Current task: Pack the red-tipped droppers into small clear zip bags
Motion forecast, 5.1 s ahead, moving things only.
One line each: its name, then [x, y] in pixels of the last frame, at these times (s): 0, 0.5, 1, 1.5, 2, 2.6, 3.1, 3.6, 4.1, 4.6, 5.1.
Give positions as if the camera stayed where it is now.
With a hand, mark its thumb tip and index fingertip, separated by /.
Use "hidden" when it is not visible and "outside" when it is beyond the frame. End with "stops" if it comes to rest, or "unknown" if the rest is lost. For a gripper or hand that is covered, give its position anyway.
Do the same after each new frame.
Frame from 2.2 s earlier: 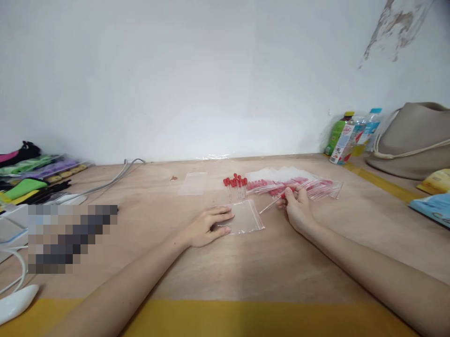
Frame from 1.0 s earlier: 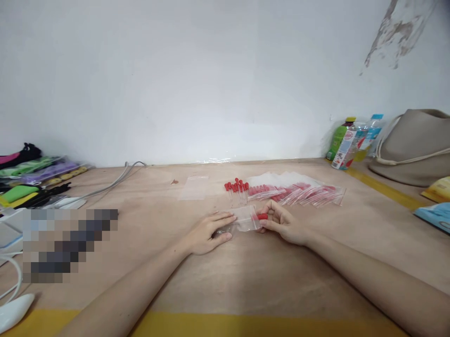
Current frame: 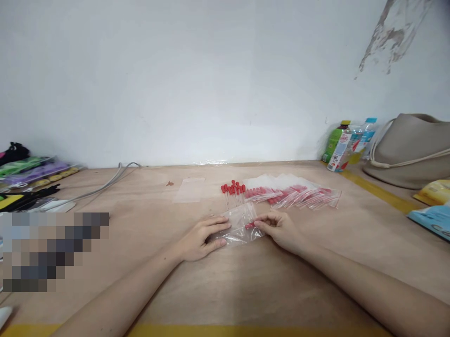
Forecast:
red-tipped dropper: hidden hidden [239, 187] [256, 177] [253, 214] [241, 225] [237, 228] stops
red-tipped dropper: hidden hidden hidden [244, 193] [244, 193] [244, 193] [244, 194] [263, 175] [277, 203] [269, 208] [242, 224]
right hand: [253, 223]/[253, 225] [256, 220]/[257, 223] [237, 184]/[238, 187] [255, 171]/[256, 171] [262, 209]/[267, 210] [257, 223]/[255, 230] [244, 187]/[244, 189] [265, 169]/[266, 169] [284, 194]/[290, 195] [276, 201]/[280, 201] [256, 222]/[258, 222]

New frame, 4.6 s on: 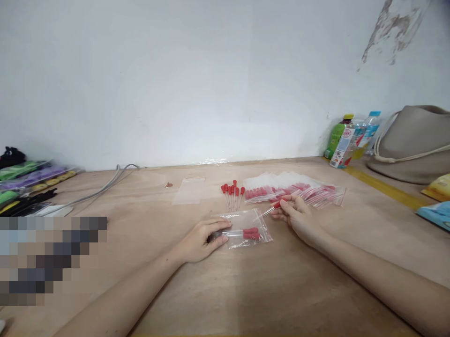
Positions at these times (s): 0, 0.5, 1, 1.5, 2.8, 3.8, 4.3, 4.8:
red-tipped dropper: [272, 208] [245, 225] [241, 227] [241, 227] hidden hidden hidden hidden
red-tipped dropper: [241, 197] [241, 197] [241, 197] [241, 193] [241, 222] [237, 225] stops
red-tipped dropper: hidden [235, 189] [235, 189] [235, 189] [235, 189] [242, 179] [278, 201] [267, 210]
right hand: [279, 201]/[283, 200] [258, 223]/[260, 223] [259, 200]/[258, 204] [241, 187]/[243, 189] [254, 219]/[255, 226] [244, 170]/[244, 171] [284, 192]/[291, 192] [272, 202]/[277, 203]

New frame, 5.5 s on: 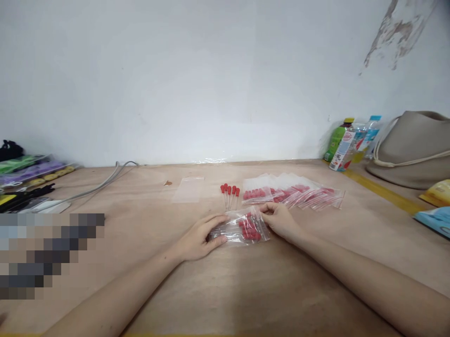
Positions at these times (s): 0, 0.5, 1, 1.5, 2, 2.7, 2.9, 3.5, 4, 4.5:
small clear zip bag: [240, 227] [240, 226] [242, 227] [256, 197] [253, 188] [241, 190] stops
small clear zip bag: [188, 190] [188, 190] [188, 190] [187, 191] [178, 204] [217, 234] [218, 236] [234, 240] [239, 236] [243, 231]
red-tipped dropper: [245, 219] [239, 219] [236, 220] hidden hidden hidden hidden hidden hidden hidden
red-tipped dropper: [237, 198] [237, 198] [237, 198] [237, 198] [237, 198] [229, 196] [229, 194] [271, 212] [257, 230] [250, 234]
left hand: [226, 238]/[233, 219] [226, 238]/[233, 220] [226, 240]/[232, 224] [198, 206]/[195, 195] [196, 215]/[193, 220] [225, 249]/[221, 236] [230, 249]/[227, 225] [238, 261]/[245, 233] [244, 246]/[253, 229] [239, 241]/[246, 225]
right hand: [253, 213]/[256, 216] [250, 216]/[250, 217] [256, 209]/[255, 213] [268, 185]/[267, 189] [252, 193]/[259, 180] [228, 188]/[230, 189] [226, 190]/[229, 188] [275, 199]/[280, 198] [268, 232]/[274, 225] [264, 239]/[267, 232]

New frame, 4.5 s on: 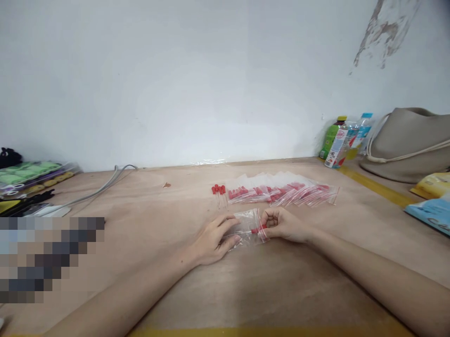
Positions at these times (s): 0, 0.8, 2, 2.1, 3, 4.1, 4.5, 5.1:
red-tipped dropper: [224, 195] [224, 195] [278, 208] [273, 211] [255, 220] [241, 232] stops
red-tipped dropper: hidden hidden [221, 196] [221, 196] [221, 196] [222, 195] [227, 189] [279, 203]
left hand: [238, 239]/[244, 224] [230, 242]/[241, 231] stops
right hand: [261, 236]/[264, 229] [241, 190]/[240, 192] [283, 198]/[290, 198] [279, 200]/[285, 200] [267, 220]/[270, 217] [224, 188]/[225, 192] [225, 181]/[227, 182] [282, 192]/[288, 194]

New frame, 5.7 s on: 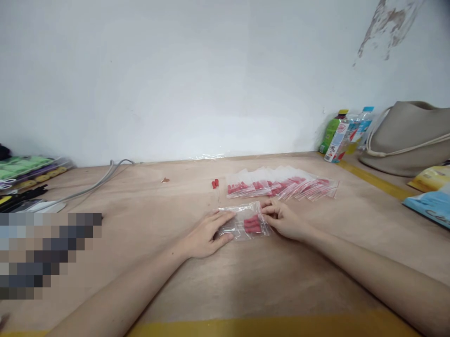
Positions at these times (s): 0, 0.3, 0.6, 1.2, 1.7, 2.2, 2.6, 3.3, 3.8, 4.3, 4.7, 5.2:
red-tipped dropper: [217, 187] [217, 187] [217, 187] [228, 185] [278, 190] [279, 195] [269, 201] [242, 217] stops
right hand: [260, 216]/[258, 221] [265, 198]/[262, 200] [228, 183]/[227, 184] [227, 182]/[226, 177] [283, 176]/[284, 174] [287, 184]/[291, 185] [277, 193]/[280, 192] [262, 210]/[257, 202] [261, 208]/[254, 197] [262, 206]/[256, 205] [260, 214]/[260, 210] [259, 196]/[255, 193]

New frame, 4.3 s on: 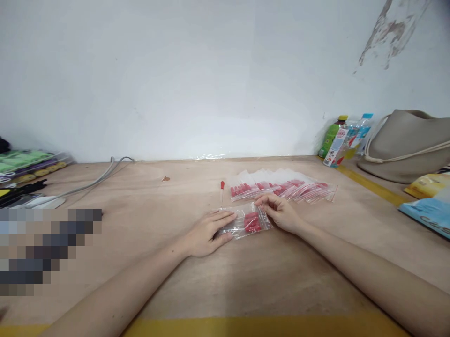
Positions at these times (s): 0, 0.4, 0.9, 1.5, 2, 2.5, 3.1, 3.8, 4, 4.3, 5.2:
small clear zip bag: [241, 221] [243, 223] [242, 224] [237, 226] [243, 224] [242, 223] [242, 222] [237, 234] [228, 227] [215, 217] [212, 196]
red-tipped dropper: [222, 191] [222, 191] [222, 191] [220, 193] [282, 192] [255, 209] [241, 215] [234, 223] hidden hidden hidden
left hand: [232, 236]/[240, 215] [232, 238]/[239, 217] [231, 238]/[239, 218] [230, 239]/[239, 219] [231, 238]/[239, 218] [231, 237]/[238, 215] [231, 237]/[239, 214] [220, 243]/[236, 229] [207, 224]/[221, 215] [226, 238]/[226, 214] [208, 207]/[210, 203]
right hand: [261, 207]/[256, 206] [259, 215]/[259, 211] [259, 197]/[255, 195] [216, 187]/[218, 179] [281, 186]/[292, 181] [263, 207]/[268, 205] [256, 212]/[255, 211] [263, 218]/[253, 211] [254, 228]/[243, 221] [241, 228]/[230, 221] [224, 206]/[225, 206]

